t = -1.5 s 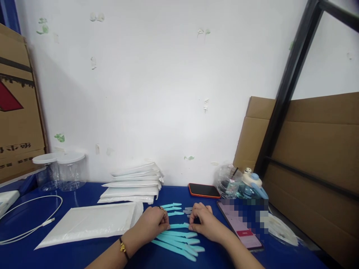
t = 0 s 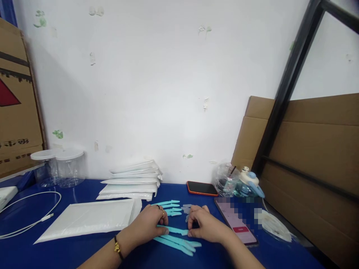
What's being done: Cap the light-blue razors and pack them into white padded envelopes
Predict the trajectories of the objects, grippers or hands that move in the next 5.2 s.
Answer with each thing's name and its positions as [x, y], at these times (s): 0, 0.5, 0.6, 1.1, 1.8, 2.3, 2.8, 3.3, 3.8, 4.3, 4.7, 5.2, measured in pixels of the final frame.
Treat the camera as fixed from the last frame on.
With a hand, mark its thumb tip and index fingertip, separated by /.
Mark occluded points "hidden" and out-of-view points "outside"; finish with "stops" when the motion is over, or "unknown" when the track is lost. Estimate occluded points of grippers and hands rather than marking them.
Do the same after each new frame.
light-blue razor: hidden hidden hidden hidden hidden hidden hidden hidden hidden [172, 213] [173, 214] [175, 236]
clear razor cap: hidden hidden hidden hidden hidden hidden hidden hidden hidden [190, 209] [189, 213] [190, 238]
left hand: [167, 232]/[167, 228] [160, 216]/[161, 210] [165, 226]/[165, 219] [166, 223]/[164, 225] [168, 237]/[169, 236] [162, 212]/[159, 218] [165, 242]/[167, 239] [163, 221]/[162, 227] [170, 218]/[165, 221] [170, 210]/[162, 223] [170, 212]/[162, 224] [174, 232]/[172, 241]
right hand: [189, 239]/[191, 233] [198, 215]/[198, 214] [196, 219]/[197, 220] [189, 228]/[192, 229] [196, 244]/[193, 242] [198, 219]/[198, 222] [188, 256]/[188, 242] [199, 214]/[199, 218] [196, 223]/[193, 223] [194, 206]/[192, 207] [190, 212]/[188, 213] [196, 222]/[194, 220]

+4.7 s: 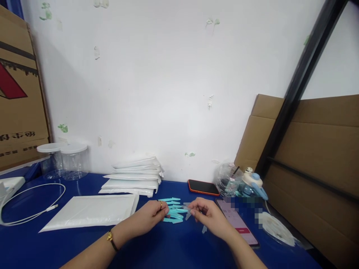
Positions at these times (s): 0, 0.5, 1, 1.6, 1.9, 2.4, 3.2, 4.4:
light-blue razor: [173, 211] [174, 233] [170, 252] stops
light-blue razor: hidden hidden [171, 221] [172, 225] [174, 234] [168, 237] stops
light-blue razor: hidden hidden hidden hidden hidden [167, 214] [170, 222] [172, 228]
clear razor cap: [189, 211] [190, 236] [188, 258] stops
clear razor cap: [205, 229] [205, 229] [197, 229] [186, 224] [184, 234] stops
clear razor cap: hidden hidden hidden hidden hidden [189, 216] [189, 222] [185, 228]
left hand: [170, 209]/[162, 221] [174, 229]/[171, 238] [165, 221]/[165, 222] [167, 223]/[165, 227] [170, 232]/[169, 238] [161, 214]/[162, 212] [162, 219]/[159, 225] [161, 226]/[163, 233]
right hand: [190, 210]/[188, 211] [196, 220]/[194, 219] [203, 232]/[200, 230] [193, 226]/[191, 228] [189, 238]/[187, 239] [194, 218]/[189, 217] [195, 220]/[194, 225] [188, 228]/[187, 233]

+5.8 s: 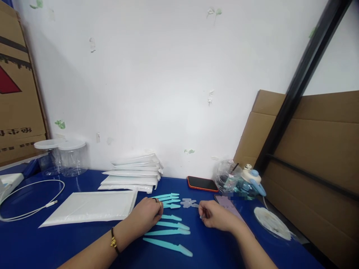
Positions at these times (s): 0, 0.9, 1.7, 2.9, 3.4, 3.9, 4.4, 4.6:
light-blue razor: [165, 217] [167, 212] [168, 228] stops
light-blue razor: hidden hidden [164, 207] [168, 217] [167, 222] stops
light-blue razor: hidden hidden hidden [169, 207] [165, 207] [166, 211] [167, 212] [168, 216]
clear razor cap: [196, 205] [178, 209] [181, 226] stops
clear razor cap: hidden hidden [190, 206] [182, 215] [182, 222] stops
clear razor cap: hidden hidden hidden hidden [184, 204] [182, 208] [179, 212] [177, 215]
left hand: [158, 215]/[160, 218] [162, 214]/[163, 214] [160, 208]/[161, 206] [166, 216]/[164, 221] [163, 211]/[164, 208] [160, 210]/[161, 211] [162, 212]/[162, 214] [165, 215]/[164, 217]
right hand: [207, 222]/[202, 218] [187, 206]/[189, 207] [198, 205]/[196, 205] [189, 217]/[187, 219] [193, 204]/[189, 206] [188, 210]/[188, 211] [185, 215]/[186, 217] [184, 216]/[184, 220]

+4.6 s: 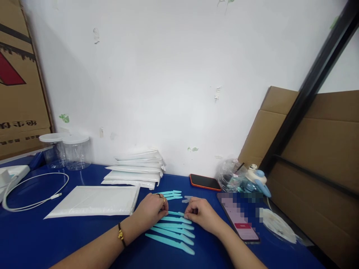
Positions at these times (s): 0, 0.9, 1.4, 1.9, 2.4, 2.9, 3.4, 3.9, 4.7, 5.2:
light-blue razor: [168, 198] [167, 205] [166, 205] [167, 206] [168, 206] [170, 212] [174, 213] stops
light-blue razor: hidden [167, 195] [167, 195] [167, 195] [167, 195] [167, 195] [167, 199] [169, 195] [173, 205] [173, 209]
clear razor cap: hidden [192, 204] [191, 205] [187, 206] [187, 209] [184, 213] [189, 210] [189, 210] [189, 210] hidden
clear razor cap: hidden hidden [189, 195] [189, 195] [189, 195] [189, 195] [192, 204] [196, 202] [191, 202] [188, 210]
left hand: [168, 212]/[166, 213] [161, 205]/[160, 206] [161, 204]/[160, 207] [161, 205]/[161, 208] [162, 205]/[162, 209] [165, 211]/[165, 214] [163, 201]/[165, 199] [164, 195]/[163, 201] [171, 201]/[168, 208] [167, 206]/[168, 206]
right hand: [186, 213]/[187, 218] [195, 202]/[197, 207] [197, 204]/[196, 209] [192, 206]/[192, 211] [193, 208]/[193, 212] [190, 212]/[190, 217] [195, 204]/[194, 206] [194, 201]/[194, 199] [191, 202]/[190, 200] [192, 198]/[189, 196]

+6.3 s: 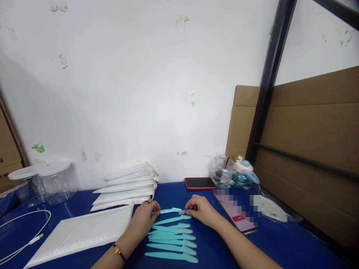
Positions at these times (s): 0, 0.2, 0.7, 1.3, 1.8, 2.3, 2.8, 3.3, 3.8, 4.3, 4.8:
white padded envelope: [82, 232] [82, 232] [82, 232] [82, 232] [82, 232] [82, 232] [82, 232] [82, 232] [90, 236] [117, 243] [155, 221]
bundle of light-blue razors: hidden hidden [172, 237] [175, 235] [176, 239] [181, 225] [173, 245] [187, 250] [201, 222] [199, 221] [195, 174]
left hand: [157, 212]/[159, 213] [154, 212]/[156, 213] [163, 216]/[163, 219] [171, 263]/[173, 218] [172, 251]/[173, 239] [183, 237]/[181, 232] [189, 246]/[185, 249] outside outside/[111, 214] [130, 258]/[137, 222] [167, 227]/[171, 191]
right hand: [188, 212]/[185, 211] [190, 212]/[189, 213] [185, 214]/[187, 216] [187, 258]/[176, 219] [185, 249]/[176, 232] [182, 242]/[174, 224] [159, 231]/[156, 239] outside [190, 205]/[184, 199] [190, 198]/[189, 209] [196, 155]/[190, 170]

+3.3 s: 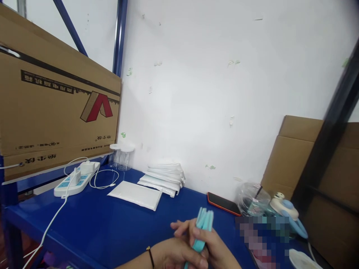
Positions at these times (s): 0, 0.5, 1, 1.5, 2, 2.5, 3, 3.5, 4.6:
white padded envelope: [136, 195] [138, 195] [152, 207] [181, 202] [179, 201] [177, 205] [177, 202] [178, 201] [181, 193]
bundle of light-blue razors: [200, 234] [216, 225] [215, 222] [220, 180] [213, 182] [200, 188] [204, 189] hidden hidden
left hand: outside [139, 216]/[151, 189] [159, 220]/[166, 202] [189, 209]/[197, 187] [184, 210]/[192, 187] [184, 211]/[195, 181] [185, 207]/[191, 186] [181, 203]/[191, 184] [183, 182]/[184, 191]
right hand: [195, 230]/[192, 241] [210, 204]/[206, 199] [211, 199]/[208, 207] [223, 165]/[216, 174] [211, 169]/[206, 177] [191, 180]/[187, 184] [191, 180]/[188, 174] [189, 204]/[186, 178] [202, 176]/[202, 165]

